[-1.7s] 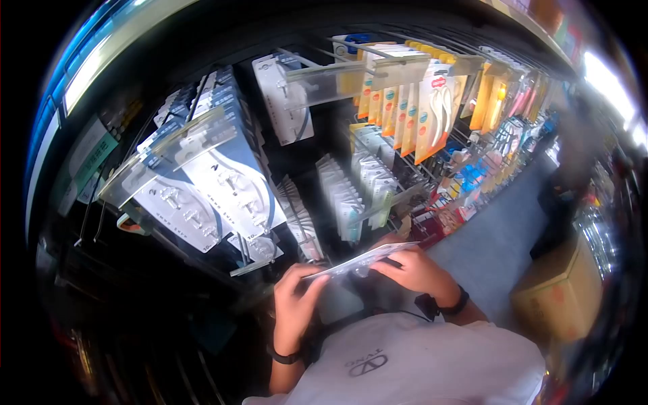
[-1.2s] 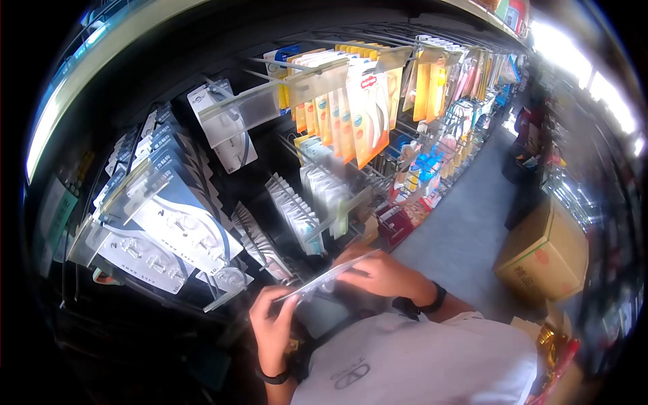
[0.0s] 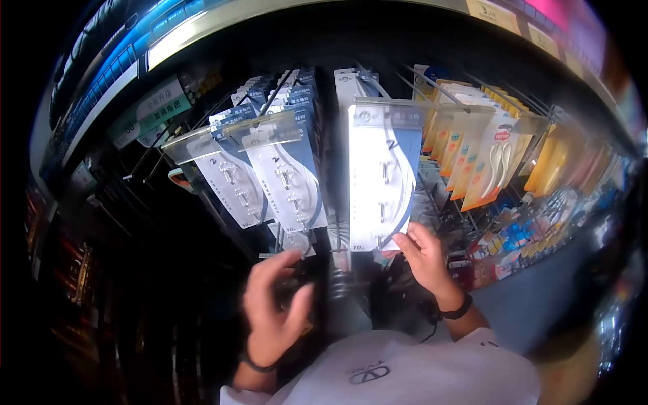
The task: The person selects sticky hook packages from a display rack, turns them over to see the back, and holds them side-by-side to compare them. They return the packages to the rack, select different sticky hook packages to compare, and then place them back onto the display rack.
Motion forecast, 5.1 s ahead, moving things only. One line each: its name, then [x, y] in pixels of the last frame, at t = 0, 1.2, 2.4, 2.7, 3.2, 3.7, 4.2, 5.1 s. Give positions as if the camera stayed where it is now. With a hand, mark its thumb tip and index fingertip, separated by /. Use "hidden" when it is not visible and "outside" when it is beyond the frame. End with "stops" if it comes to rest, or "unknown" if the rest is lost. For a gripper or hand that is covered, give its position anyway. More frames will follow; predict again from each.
white and blue sticky hook package: [384, 177] [384, 174] [361, 128] stops
white and blue sticky hook package: hidden hidden hidden hidden hidden [288, 236] [298, 250] [331, 302]
white and blue sticky hook package: [295, 240] [295, 240] [295, 240] [295, 240] [296, 255] [285, 281] [277, 299] [306, 320]
right hand: [398, 238]/[392, 233] [396, 228]/[390, 221] [385, 251]/[388, 234] [329, 287]/[325, 281] [312, 265]/[311, 249] [305, 247]/[303, 240] [305, 261]/[308, 260] [353, 304]/[351, 296]

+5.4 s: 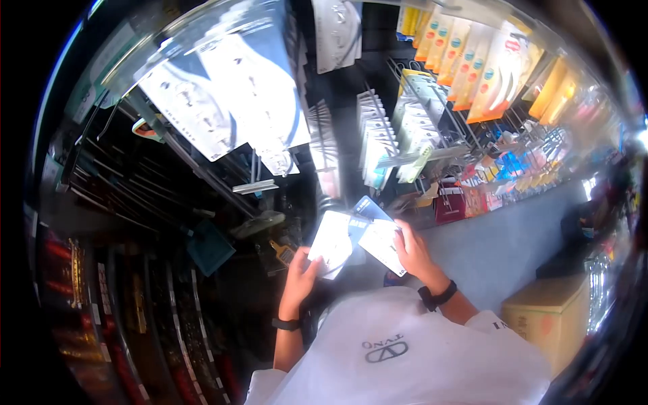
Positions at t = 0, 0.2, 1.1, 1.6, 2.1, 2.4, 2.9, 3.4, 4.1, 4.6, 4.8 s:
white and blue sticky hook package: [381, 236] [408, 236] [480, 218] [474, 213] [479, 212] [474, 213] [468, 220] [454, 220] [443, 228] [396, 220] [366, 214]
white and blue sticky hook package: [336, 242] [367, 235] [401, 231] [418, 229] [426, 221] [428, 224] [428, 236] [422, 233] [420, 230] [411, 241] [373, 243]
left hand: [319, 258]/[318, 257] [343, 253]/[340, 247] [329, 265]/[375, 225] [362, 240]/[381, 220] [369, 217]/[394, 213] [370, 222]/[398, 221] [384, 227]/[396, 228] [389, 235]/[384, 229] [390, 240]/[391, 232] [380, 251]/[377, 247] [353, 252]/[351, 247]
right hand: [395, 236]/[397, 223] [411, 236]/[415, 220] [480, 224]/[441, 220] [472, 211]/[442, 213] [479, 212]/[447, 209] [476, 211]/[443, 209] [461, 219]/[429, 219] [445, 225]/[437, 219] [437, 232]/[432, 228] [401, 241]/[397, 230] [387, 248]/[381, 238]

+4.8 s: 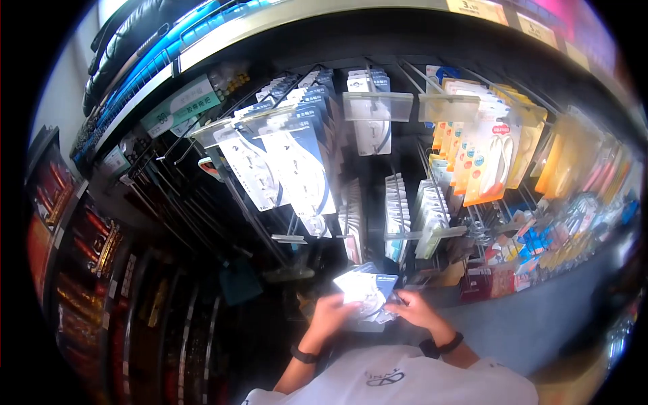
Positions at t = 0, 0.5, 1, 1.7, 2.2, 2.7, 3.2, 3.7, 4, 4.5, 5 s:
white and blue sticky hook package: [369, 274] [370, 242] [381, 180] [384, 166] [391, 165] [385, 152] [378, 136] [370, 121] stops
white and blue sticky hook package: [364, 295] [313, 291] [281, 297] [274, 295] [281, 287] [278, 288] [273, 293] [312, 289] [352, 261] [395, 243] [382, 222]
left hand: [356, 305]/[356, 302] [313, 301]/[315, 293] [280, 304]/[284, 300] [274, 304]/[277, 298] [281, 296]/[284, 292] [277, 297]/[279, 293] [273, 301]/[276, 298] [310, 297]/[312, 290] [349, 274]/[348, 262] [375, 293]/[377, 286] [360, 289]/[364, 282]
right hand: [387, 308]/[385, 300] [388, 272]/[385, 264] [380, 217]/[379, 205] [383, 202]/[380, 191] [391, 202]/[389, 188] [387, 182]/[385, 176] [377, 155]/[379, 158] [366, 259]/[365, 243] [367, 307]/[376, 303] [397, 292]/[393, 287] [391, 272]/[390, 262]

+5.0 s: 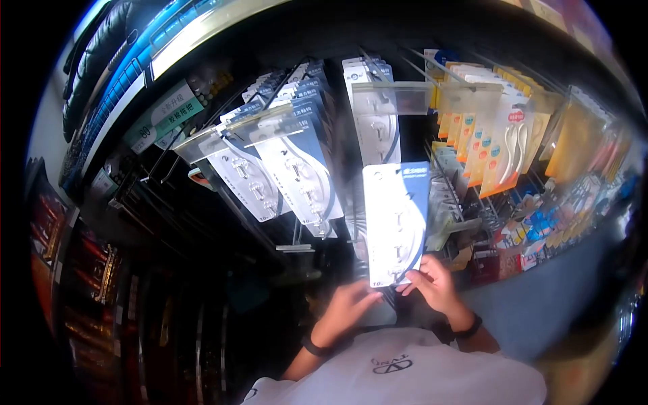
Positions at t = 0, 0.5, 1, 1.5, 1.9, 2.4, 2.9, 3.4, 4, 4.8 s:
white and blue sticky hook package: [396, 224] [399, 167] [387, 156] [376, 122] [375, 115] stops
white and blue sticky hook package: [322, 229] [322, 229] [322, 229] [322, 229] [322, 229] [322, 229] [313, 221] [315, 239] [325, 246] [328, 242]
left hand: [378, 296]/[380, 287] [358, 293]/[362, 288] [361, 294]/[365, 287] [353, 298]/[357, 291] [332, 290]/[336, 285] [312, 240]/[296, 230] [306, 236]/[290, 219] [304, 246]/[304, 238] [301, 254]/[307, 250] [294, 252]/[296, 249]
right hand: [410, 275]/[408, 265] [415, 224]/[412, 215] [408, 202]/[403, 190] [390, 162]/[389, 159] [407, 190]/[415, 168] [331, 262]/[327, 251] [320, 227]/[331, 215] [320, 236]/[333, 227] [329, 244]/[332, 239] [334, 246]/[337, 242]

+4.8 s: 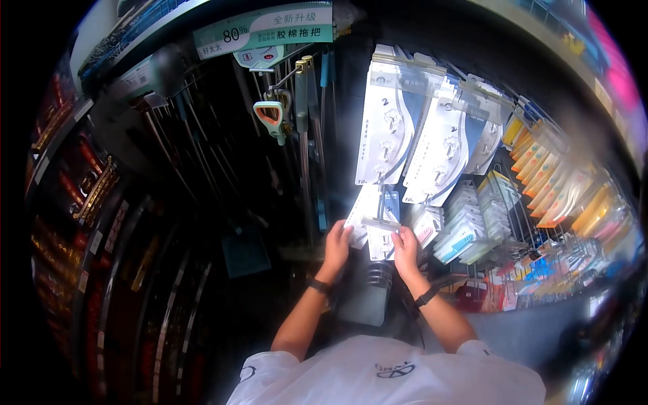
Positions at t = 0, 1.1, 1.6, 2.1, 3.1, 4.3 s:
white and blue sticky hook package: [384, 228] [405, 284] [422, 280] [460, 260] [482, 263] [499, 277]
white and blue sticky hook package: [360, 216] [361, 241] [379, 272] [433, 252] [409, 257] [412, 270]
left hand: [350, 228]/[351, 225] [343, 262]/[344, 259] [358, 293]/[360, 290] [432, 289]/[426, 266] [418, 268]/[422, 257] [397, 266]/[435, 271]
right hand: [392, 233]/[394, 230] [422, 289]/[424, 285] [437, 285]/[439, 281] [468, 278]/[470, 271] [491, 273]/[488, 263] [507, 274]/[471, 273]

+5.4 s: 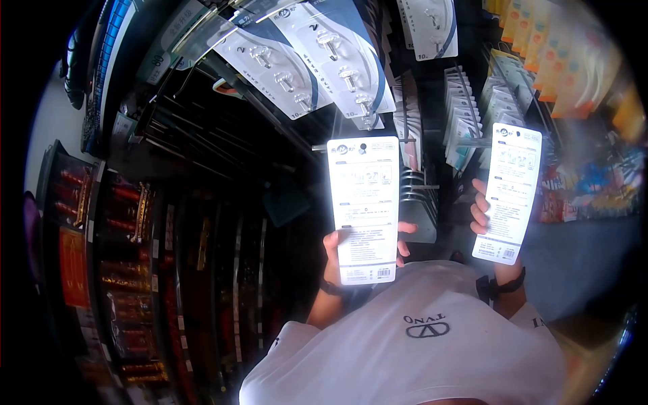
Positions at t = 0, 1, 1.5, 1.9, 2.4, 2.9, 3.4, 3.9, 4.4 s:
white and blue sticky hook package: [507, 193] [505, 189] [507, 186] [511, 186] [486, 192] [476, 186] [480, 218] [480, 186] [448, 171]
white and blue sticky hook package: [364, 210] [365, 199] [372, 195] [369, 196] [405, 196] [407, 197] [412, 238] [436, 242] [458, 225]
left hand: [330, 236]/[394, 205] [328, 220]/[391, 194] [326, 198]/[394, 187] [358, 191]/[407, 192] [396, 201]/[397, 190] [400, 208]/[397, 194] [398, 234]/[393, 238] [417, 239]/[417, 230] [437, 232]/[437, 222]
right hand: [521, 187]/[474, 181] [519, 183]/[472, 180] [520, 180]/[474, 177] [524, 184]/[488, 184] [503, 186]/[494, 179] [493, 193]/[491, 183] [502, 218]/[509, 219] [497, 205]/[502, 200] [472, 211]/[476, 196]

